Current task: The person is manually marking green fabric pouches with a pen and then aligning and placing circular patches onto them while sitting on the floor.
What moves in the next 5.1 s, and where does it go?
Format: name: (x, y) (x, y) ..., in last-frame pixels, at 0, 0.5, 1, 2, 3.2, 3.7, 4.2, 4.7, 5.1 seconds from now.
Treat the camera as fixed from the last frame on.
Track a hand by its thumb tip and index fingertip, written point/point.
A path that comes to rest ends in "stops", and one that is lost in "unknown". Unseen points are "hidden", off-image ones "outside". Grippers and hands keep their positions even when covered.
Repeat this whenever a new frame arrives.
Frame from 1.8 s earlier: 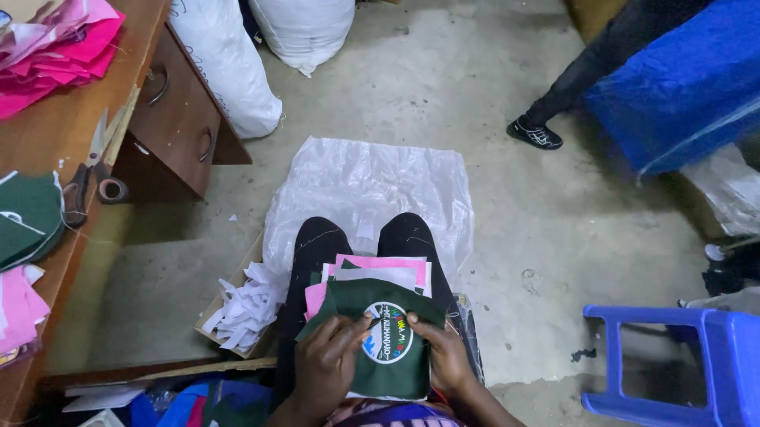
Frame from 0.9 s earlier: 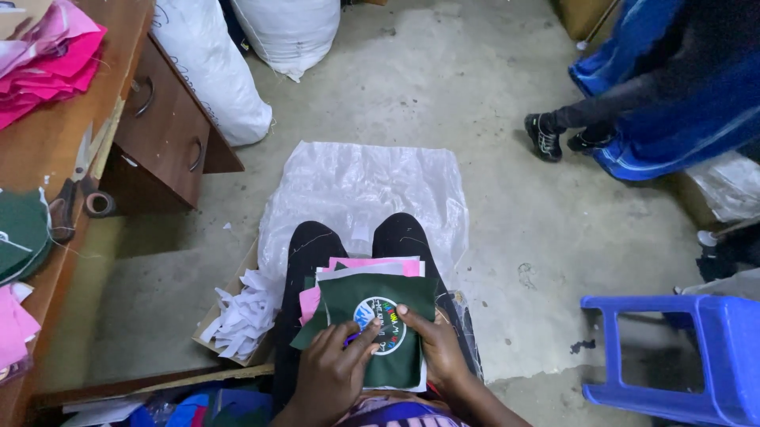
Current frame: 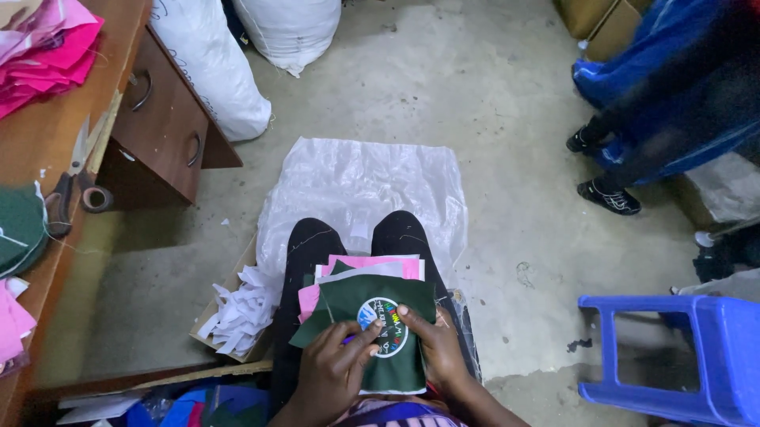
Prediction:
green fabric piece with round embroidered logo: (380, 329) (378, 329) (379, 328) (379, 332) (388, 311) (389, 307) (386, 310) (392, 308) (393, 307)
small purple thread snips: (356, 338) (356, 338) (355, 335) (360, 340) (350, 348) (343, 342) (343, 345) (347, 344) (349, 342)
left hand: (371, 351)/(378, 323) (371, 350)/(379, 325) (370, 345)/(374, 320) (368, 349)/(380, 324) (370, 359)/(376, 332) (362, 351)/(364, 324) (356, 348)/(364, 328) (366, 356)/(370, 329) (365, 353)/(372, 326)
right hand: (404, 313)/(398, 309) (403, 313)/(394, 313) (401, 312)/(391, 312) (402, 314)/(393, 317) (426, 299)/(408, 291) (429, 300)/(411, 296) (425, 305)/(406, 296) (433, 305)/(416, 296) (436, 306)/(418, 294)

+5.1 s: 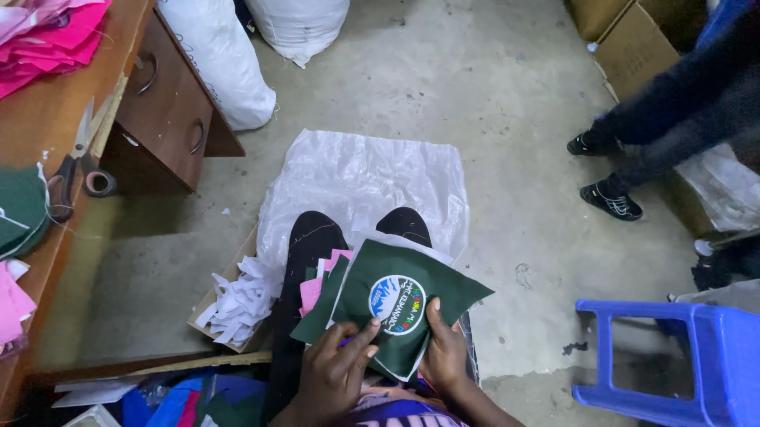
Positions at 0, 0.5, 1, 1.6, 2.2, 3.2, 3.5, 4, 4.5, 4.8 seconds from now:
green fabric piece with round embroidered logo: (397, 305) (394, 303) (398, 301) (394, 300) (396, 302) (391, 294) (392, 292) (392, 294) (390, 304) (378, 326)
small purple thread snips: (353, 339) (358, 339) (363, 335) (370, 330) (361, 337) (354, 338) (352, 337) (353, 337) (351, 346) (316, 324)
left hand: (369, 351)/(377, 323) (368, 347)/(379, 322) (371, 344)/(373, 317) (373, 347)/(374, 320) (376, 349)/(380, 323) (369, 341)/(374, 318) (371, 343)/(370, 317) (370, 338)/(372, 317) (377, 364)/(373, 314) (353, 300)/(356, 273)
right hand: (440, 305)/(422, 292) (434, 301)/(415, 296) (435, 312)/(410, 312) (427, 315)/(416, 308) (427, 312)/(415, 305) (406, 311)/(402, 300) (406, 311)/(405, 296) (405, 313)/(407, 297) (409, 319)/(405, 301) (404, 327)/(392, 316)

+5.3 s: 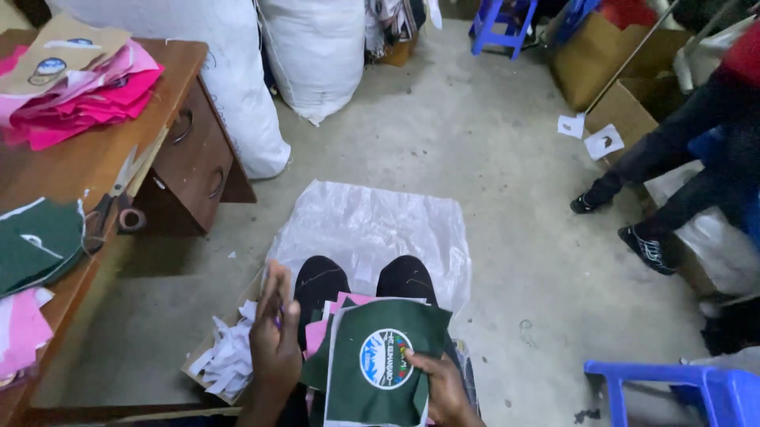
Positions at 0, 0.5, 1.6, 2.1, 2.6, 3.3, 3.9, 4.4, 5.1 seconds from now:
green fabric piece with round embroidered logo: (384, 358) (362, 359) (392, 327) (402, 330) (381, 358) (413, 353) (391, 339) hidden hidden
green fabric piece with round embroidered logo: (19, 246) (19, 246) (19, 246) (19, 246) (19, 246) (14, 235) outside (359, 338) (385, 349)
small purple thread snips: (279, 316) (302, 328) (274, 318) hidden hidden hidden hidden hidden hidden
left hand: (295, 308)/(289, 272) (320, 325)/(328, 292) (282, 308)/(275, 278) (311, 319)/(308, 291) (314, 346)/(320, 319) (107, 262)/(85, 234) outside (368, 396)/(374, 385) (344, 335)/(311, 286)
right hand: (410, 358)/(399, 345) (390, 349)/(376, 337) (432, 339)/(415, 326) (441, 347)/(426, 328) (403, 369)/(420, 345) (427, 349)/(433, 327) (410, 346)/(411, 329) (444, 338)/(402, 333) (411, 355)/(405, 335)

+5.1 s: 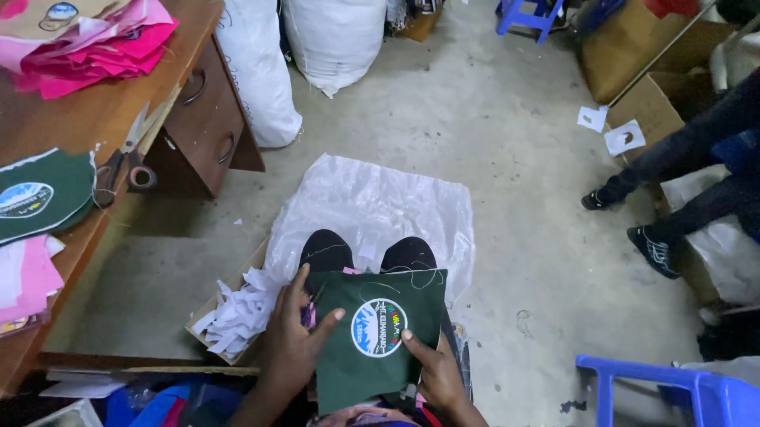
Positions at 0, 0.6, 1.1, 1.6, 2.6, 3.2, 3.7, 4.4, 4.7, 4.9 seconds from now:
green fabric piece with round embroidered logo: (379, 331) (367, 295) (394, 317) (381, 329) (378, 341) (372, 341) (374, 337) stops
small purple thread snips: hidden (286, 306) (327, 328) (371, 351) (364, 347) (366, 349) (368, 350) (370, 343) stops
left hand: (338, 316)/(304, 267) (309, 302)/(313, 312) (281, 330)/(281, 301) (376, 358)/(380, 316) (357, 362)/(359, 334) (360, 356)/(360, 329) (367, 358)/(363, 328) (370, 357)/(362, 323) (358, 354)/(359, 323) (370, 356)/(361, 326)
right hand: (407, 335)/(400, 315) (466, 326)/(406, 298) (418, 322)/(415, 311) (405, 336)/(395, 325) (414, 333)/(394, 337) (413, 347)/(400, 343) (422, 339)/(401, 331) (418, 342)/(398, 332) (418, 344)/(398, 329) (420, 339)/(387, 332)

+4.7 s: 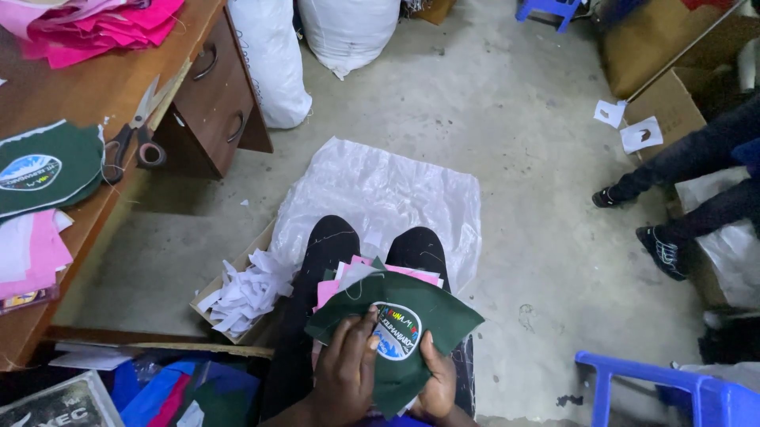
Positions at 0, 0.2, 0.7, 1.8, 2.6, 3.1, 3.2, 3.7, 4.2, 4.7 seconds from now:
green fabric piece with round embroidered logo: (392, 331) (393, 329) (393, 330) (401, 340) (403, 339) (403, 346) (401, 345) (402, 341) stops
small purple thread snips: (383, 335) (381, 335) (380, 332) (369, 333) (368, 331) (366, 338) (365, 336) (351, 331) (358, 327) (348, 329)
left hand: (373, 344)/(376, 314) (385, 348)/(377, 317) (379, 343)/(377, 317) (356, 344)/(370, 315) (352, 345)/(368, 316) (354, 350)/(370, 323) (357, 348)/(371, 322) (353, 342)/(365, 315) (354, 338)/(362, 311) (355, 336)/(362, 309)
right hand: (430, 338)/(410, 322) (434, 334)/(399, 324) (432, 334)/(407, 322) (438, 324)/(413, 320) (443, 322)/(413, 320) (441, 325)/(421, 323) stops

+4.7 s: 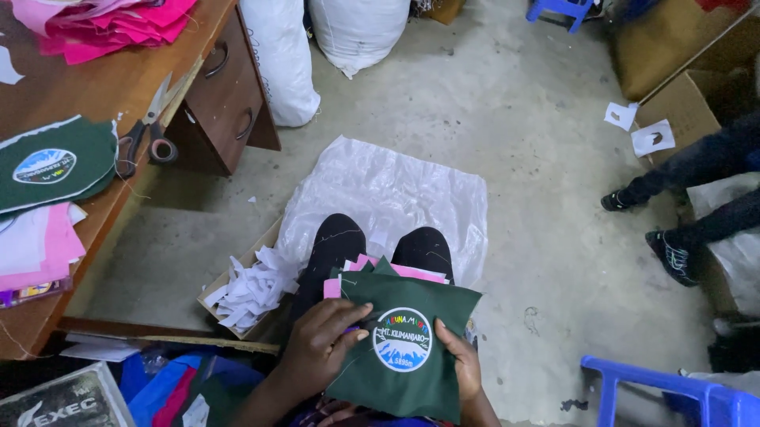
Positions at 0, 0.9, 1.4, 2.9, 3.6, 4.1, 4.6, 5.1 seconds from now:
green fabric piece with round embroidered logo: (403, 340) (394, 344) (398, 330) (397, 326) (397, 328) (407, 322) (405, 331) (403, 345)
small purple thread snips: (355, 329) (368, 334) (381, 337) (377, 333) (390, 335) (392, 337) (394, 339) (396, 342)
left hand: (362, 336)/(369, 308) (361, 333)/(371, 324) (384, 352)/(391, 311) (388, 343)/(398, 314) (385, 348)/(394, 314) (402, 359)/(415, 328) (401, 356)/(412, 329) (393, 354)/(413, 340)

